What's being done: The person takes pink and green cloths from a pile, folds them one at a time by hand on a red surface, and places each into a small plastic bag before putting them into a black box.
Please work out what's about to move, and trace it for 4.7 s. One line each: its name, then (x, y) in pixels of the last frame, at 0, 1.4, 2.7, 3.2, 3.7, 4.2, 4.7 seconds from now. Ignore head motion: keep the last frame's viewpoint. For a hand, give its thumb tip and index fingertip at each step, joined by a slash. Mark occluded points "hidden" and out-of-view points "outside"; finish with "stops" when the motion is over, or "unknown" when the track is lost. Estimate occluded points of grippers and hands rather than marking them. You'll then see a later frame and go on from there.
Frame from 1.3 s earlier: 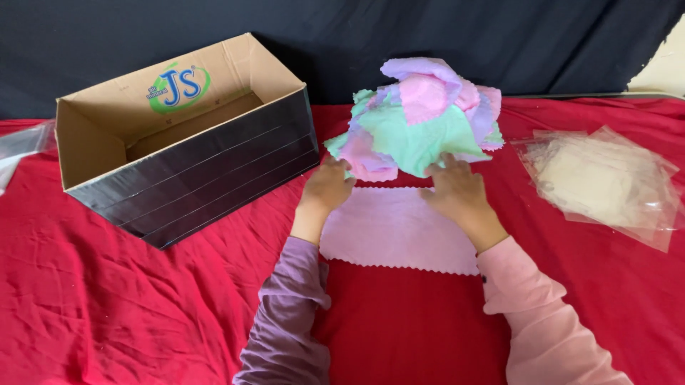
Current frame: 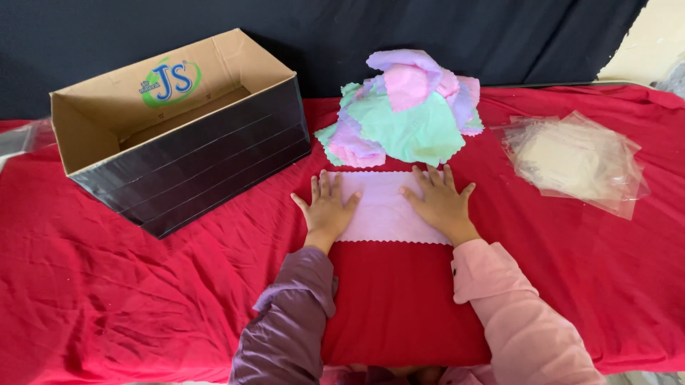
pink and lavender cloth with scalloped edges: (387, 206) (386, 204) (389, 205) (387, 199) (377, 165) (373, 167) (375, 196)
left hand: (356, 194)/(339, 176) (377, 204)/(366, 183) (334, 187)/(313, 175) (327, 184)/(322, 181) (305, 168)/(303, 154) (297, 161)/(311, 162) (322, 202)/(325, 175)
right hand: (407, 189)/(416, 170) (388, 197)/(390, 180) (431, 181)/(448, 170) (436, 174)/(447, 175) (450, 162)/(458, 138) (433, 173)/(433, 166) (422, 190)/(423, 185)

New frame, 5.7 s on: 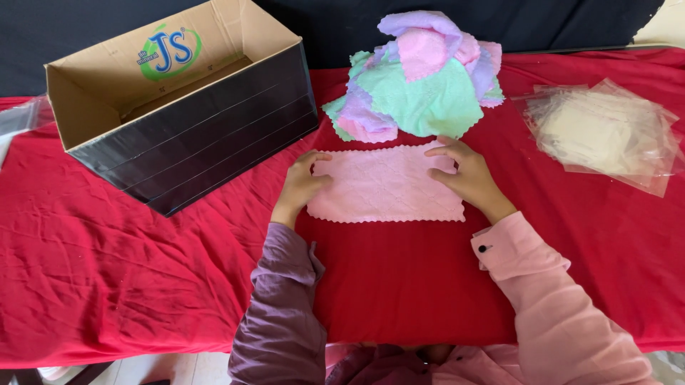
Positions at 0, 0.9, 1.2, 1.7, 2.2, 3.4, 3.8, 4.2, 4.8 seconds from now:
left hand: (331, 182)/(333, 157) (333, 187)/(330, 155) (329, 186)/(325, 154) (331, 177)/(320, 150) (342, 174)/(332, 149) (362, 167)/(343, 150) (348, 162)/(324, 148) (344, 167)/(328, 150) (376, 191)/(378, 173)
right hand: (430, 175)/(426, 153) (400, 197)/(389, 176) (409, 183)/(403, 163) (428, 166)/(438, 147) (429, 165)/(442, 147) (429, 167)/(441, 147) (429, 167)/(441, 147) (430, 166)/(435, 150) (408, 187)/(406, 165)

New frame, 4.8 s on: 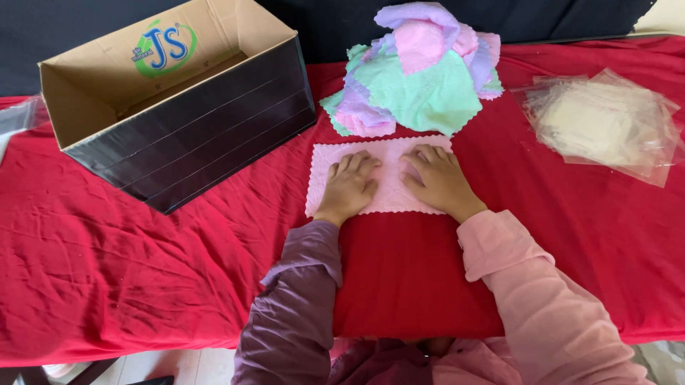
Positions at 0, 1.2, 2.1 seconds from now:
right hand: (406, 181)/(403, 160) (403, 182)/(397, 164) (423, 165)/(432, 150)

